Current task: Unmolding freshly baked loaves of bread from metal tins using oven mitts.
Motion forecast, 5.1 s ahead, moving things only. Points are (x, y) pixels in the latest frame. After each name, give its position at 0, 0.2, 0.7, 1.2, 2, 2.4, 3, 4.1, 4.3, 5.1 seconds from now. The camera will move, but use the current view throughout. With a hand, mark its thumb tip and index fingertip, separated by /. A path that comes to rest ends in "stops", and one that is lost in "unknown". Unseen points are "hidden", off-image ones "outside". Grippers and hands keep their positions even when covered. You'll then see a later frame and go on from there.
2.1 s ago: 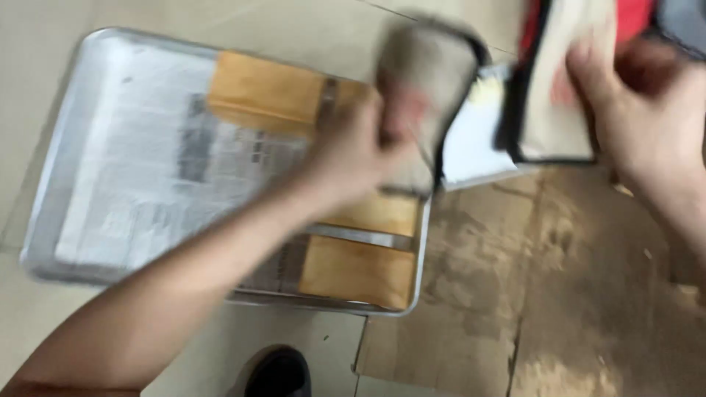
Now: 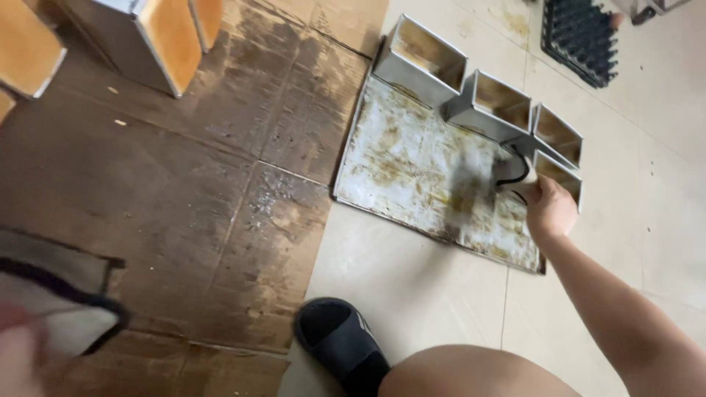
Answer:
beige pot holder with black trim: (61, 298) (72, 279) (53, 316) (31, 377) outside (20, 301) (66, 296) outside (35, 371) hidden
beige pot holder with black trim and red print: (515, 176) (431, 146) (85, 23) (101, 152) (142, 198) (145, 204) (10, 259) (48, 265) (103, 269) hidden
metal loaf tin: (135, 42) (135, 42) (138, 85) (68, 181) (98, 250) (118, 247) (44, 189) (66, 332) (113, 312) hidden
golden bread loaf: (174, 42) (174, 42) (170, 106) (99, 216) (127, 285) (146, 285) hidden (102, 357) (139, 344) hidden
left hand: (20, 326)/(8, 311) (86, 314)/(68, 300) (74, 342)/(54, 319) (36, 393)/(28, 373) outside (18, 304)/(22, 319) (61, 303)/(68, 299) outside (39, 378)/(46, 394) unknown
right hand: (526, 191)/(534, 181) (456, 162)/(450, 146) (116, 20)/(105, 3) (134, 149)/(121, 120) (134, 190)/(159, 183) (126, 205)/(147, 195) (36, 289)/(11, 232) (20, 274)/(48, 249) (83, 267)/(111, 251) unknown

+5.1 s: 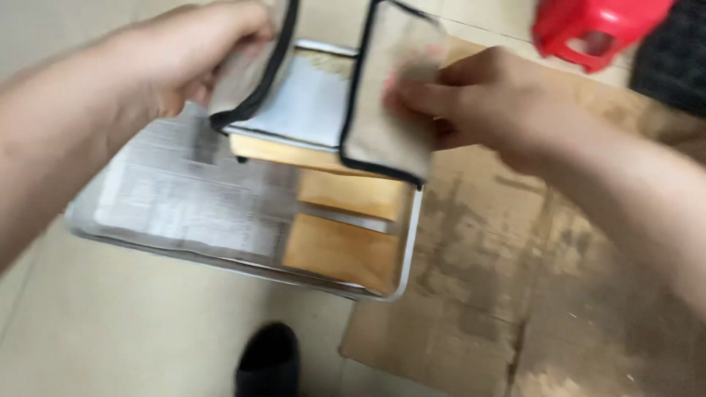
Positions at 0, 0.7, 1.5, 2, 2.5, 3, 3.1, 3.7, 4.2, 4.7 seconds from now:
beige pot holder with black trim: (256, 66) (173, 169) (136, 173) (274, 79) (516, 210) (479, 217) (482, 224) (559, 292) (587, 315) (541, 293)
beige pot holder with black trim and red print: (392, 94) (268, 174) (256, 170) (421, 87) (551, 337) (541, 282) (530, 279) outside outside outside
metal loaf tin: (307, 99) (225, 139) (196, 135) (325, 92) (504, 292) (573, 269) (589, 276) outside outside hidden
golden bread loaf: (298, 157) hidden hidden (242, 151) stops
left hand: (270, 31)/(269, 63) (138, 144)/(177, 131) (87, 128)/(158, 111) (241, 105)/(262, 90) (498, 210)/(500, 209) (471, 223)/(465, 209) (473, 229)/(467, 215) (546, 282)/(541, 263) (570, 303)/(575, 291) (533, 278)/(520, 274)
right hand: (407, 91)/(407, 108) (250, 194)/(270, 168) (242, 188)/(258, 175) (441, 58)/(443, 75) (564, 328)/(557, 328) (529, 298)/(536, 288) (524, 288)/(531, 278) outside outside outside

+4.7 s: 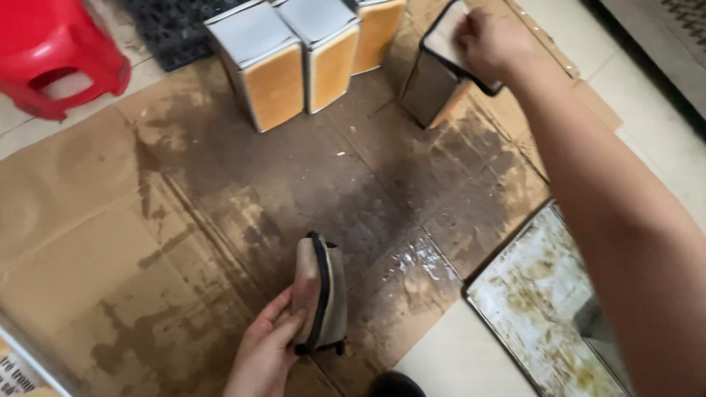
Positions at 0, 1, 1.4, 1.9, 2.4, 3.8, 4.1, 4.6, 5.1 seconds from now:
beige pot holder with black trim: (320, 296) (244, 221) (251, 256) (264, 248) (246, 256) (231, 271) (250, 264) outside outside
beige pot holder with black trim and red print: (455, 44) (346, 180) (337, 222) (342, 227) (292, 187) (339, 231) (334, 234) outside outside
metal loaf tin: (438, 88) (299, 191) (298, 236) (304, 245) (316, 219) (296, 247) (302, 243) outside outside
golden bread loaf: (450, 105) (315, 237) (301, 274) (305, 281) hidden hidden (296, 286) outside hidden
left hand: (296, 303)/(298, 294) (244, 226)/(244, 236) (257, 243)/(245, 256) (267, 244)/(254, 257) (225, 245)/(234, 245) (232, 266)/(227, 268) (256, 258)/(250, 257) outside outside
right hand: (466, 36)/(474, 32) (352, 170)/(354, 147) (330, 213)/(344, 216) (333, 222)/(357, 222) (301, 162)/(338, 189) (327, 223)/(336, 223) (333, 234)/(341, 234) outside/(61, 378) outside

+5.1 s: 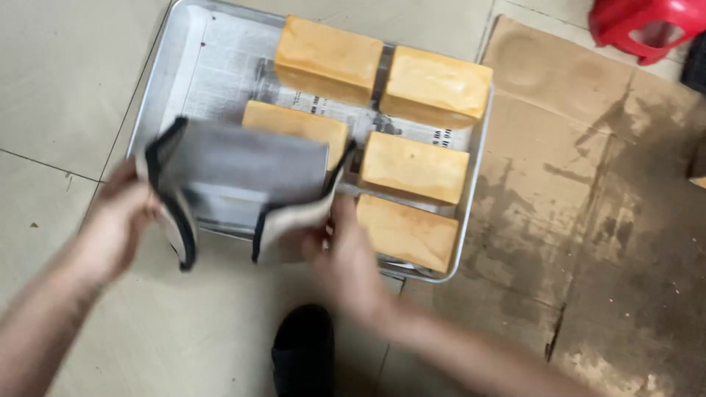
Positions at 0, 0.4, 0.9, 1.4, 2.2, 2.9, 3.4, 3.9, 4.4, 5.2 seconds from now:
beige pot holder with black trim: (168, 198) (200, 246) (200, 247) (184, 254) (199, 245) (184, 269) (174, 263) (197, 233) (197, 230) (265, 205)
beige pot holder with black trim and red print: (303, 218) (317, 265) (316, 271) (306, 267) (306, 254) (298, 282) (291, 285) (314, 244) (250, 244) (326, 240)
metal loaf tin: (248, 171) (268, 222) (272, 224) (253, 225) (264, 218) (247, 228) (234, 233) (265, 207) (272, 200) (309, 198)
golden bread loaf: hidden hidden hidden hidden hidden (269, 181) (278, 193) hidden hidden hidden
left hand: (158, 190)/(170, 172) (168, 229)/(184, 224) (169, 226)/(177, 229) (153, 239)/(167, 234) (166, 197)/(198, 186) (141, 220)/(172, 223) (131, 220)/(152, 235) (159, 186)/(177, 193) (165, 177)/(187, 178) (262, 203)/(250, 180)
right hand: (309, 236)/(318, 207) (307, 278)/(329, 248) (320, 291)/(331, 270) (311, 286)/(319, 278) (298, 271)/(333, 220) (304, 298)/(317, 253) (303, 294)/(295, 268) (316, 267)/(334, 217) (268, 260)/(275, 216) (333, 253)/(350, 225)

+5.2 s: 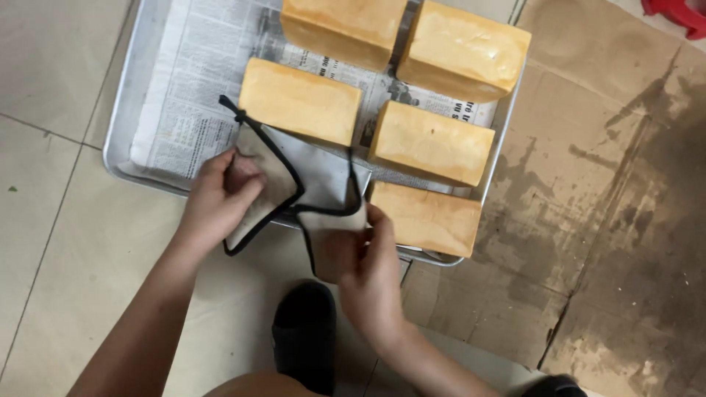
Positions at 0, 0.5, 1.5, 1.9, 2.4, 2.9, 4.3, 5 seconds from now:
beige pot holder with black trim: (263, 182) (258, 185) (213, 174) (217, 181) (207, 204) (184, 172) (314, 175) (554, 276)
beige pot holder with black trim and red print: (334, 226) (345, 195) (286, 214) (294, 210) (297, 227) (276, 210) (508, 220) (646, 369)
metal loaf tin: (314, 176) (301, 174) (262, 160) (266, 165) (271, 177) (247, 148) (427, 126) (626, 260)
golden bread loaf: hidden hidden hidden hidden (283, 157) (304, 159) stops
left hand: (259, 180)/(245, 153) (250, 172)/(233, 149) (194, 145)/(201, 153) (179, 151)/(191, 159) (175, 182)/(187, 178) (155, 155)/(169, 158) (283, 134)/(276, 124) (551, 264)/(557, 239)
right hand: (342, 241)/(361, 210) (357, 182)/(374, 158) (298, 198)/(329, 170) (317, 192)/(342, 167) (318, 226)/(343, 193) (288, 212)/(328, 170) (590, 210)/(540, 198) (650, 395)/(678, 378)

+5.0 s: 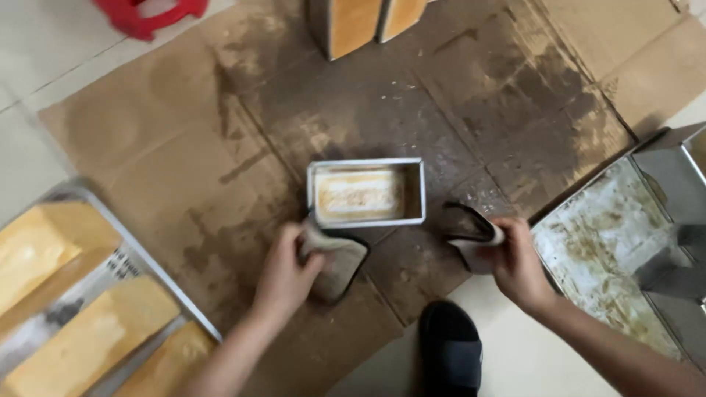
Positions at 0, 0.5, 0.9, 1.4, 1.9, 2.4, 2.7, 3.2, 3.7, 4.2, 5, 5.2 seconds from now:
beige pot holder with black trim: (333, 262) (288, 228) (320, 187) (374, 212) (328, 248) (305, 249) (277, 209) (261, 112) (288, 204) (307, 202) (307, 230) (300, 247)
beige pot holder with black trim and red print: (474, 237) (387, 214) (538, 198) (614, 167) outside (315, 87) (336, 27) (355, 110) (356, 155) (371, 160) (429, 52) (401, 105)
metal loaf tin: (366, 192) (388, 192) (548, 164) outside hidden hidden hidden hidden hidden hidden hidden hidden
metal loaf tin: (344, 28) (344, 28) (344, 28) (344, 28) (358, 15) (313, 32) (317, 67) (309, 118) (328, 182) (344, 185) (380, 116) (360, 161)
golden bread loaf: (355, 26) (355, 26) (355, 26) (355, 26) (363, 44) (360, 46) (338, 87) (320, 154) hidden hidden hidden hidden
left hand: (321, 258)/(304, 237) (264, 239)/(257, 234) (328, 187)/(322, 175) (342, 205)/(340, 194) (292, 240)/(300, 236) (274, 252)/(280, 245) (242, 205)/(252, 203) (224, 92)/(217, 86) (284, 183)/(275, 183) (306, 198)/(299, 212) (296, 221)/(306, 236) (288, 236)/(299, 244)
right hand: (497, 251)/(491, 225) (390, 231)/(377, 213) (545, 211)/(538, 197) (632, 185)/(642, 157) outside (340, 75)/(336, 75) (331, 19)/(338, 5) (354, 103)/(364, 95) (356, 122)/(355, 116) (370, 157)/(385, 163) (434, 26)/(437, 47) (403, 78)/(410, 94)

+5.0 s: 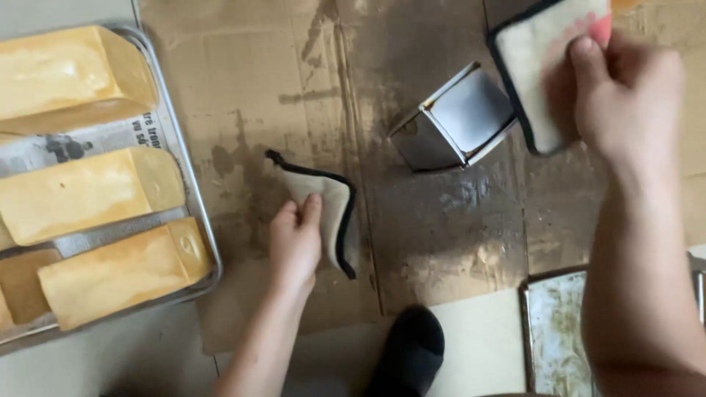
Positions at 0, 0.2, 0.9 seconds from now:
beige pot holder with black trim: (322, 210) (310, 226) (348, 175)
beige pot holder with black trim and red print: (546, 72) (485, 119) (494, 127)
metal loaf tin: (455, 121) (411, 161) (421, 159)
left hand: (315, 195)/(318, 214) (302, 209)/(309, 221) (354, 173)/(349, 174)
right hand: (570, 44)/(556, 69) (503, 89)/(499, 110) (498, 127)/(489, 133)

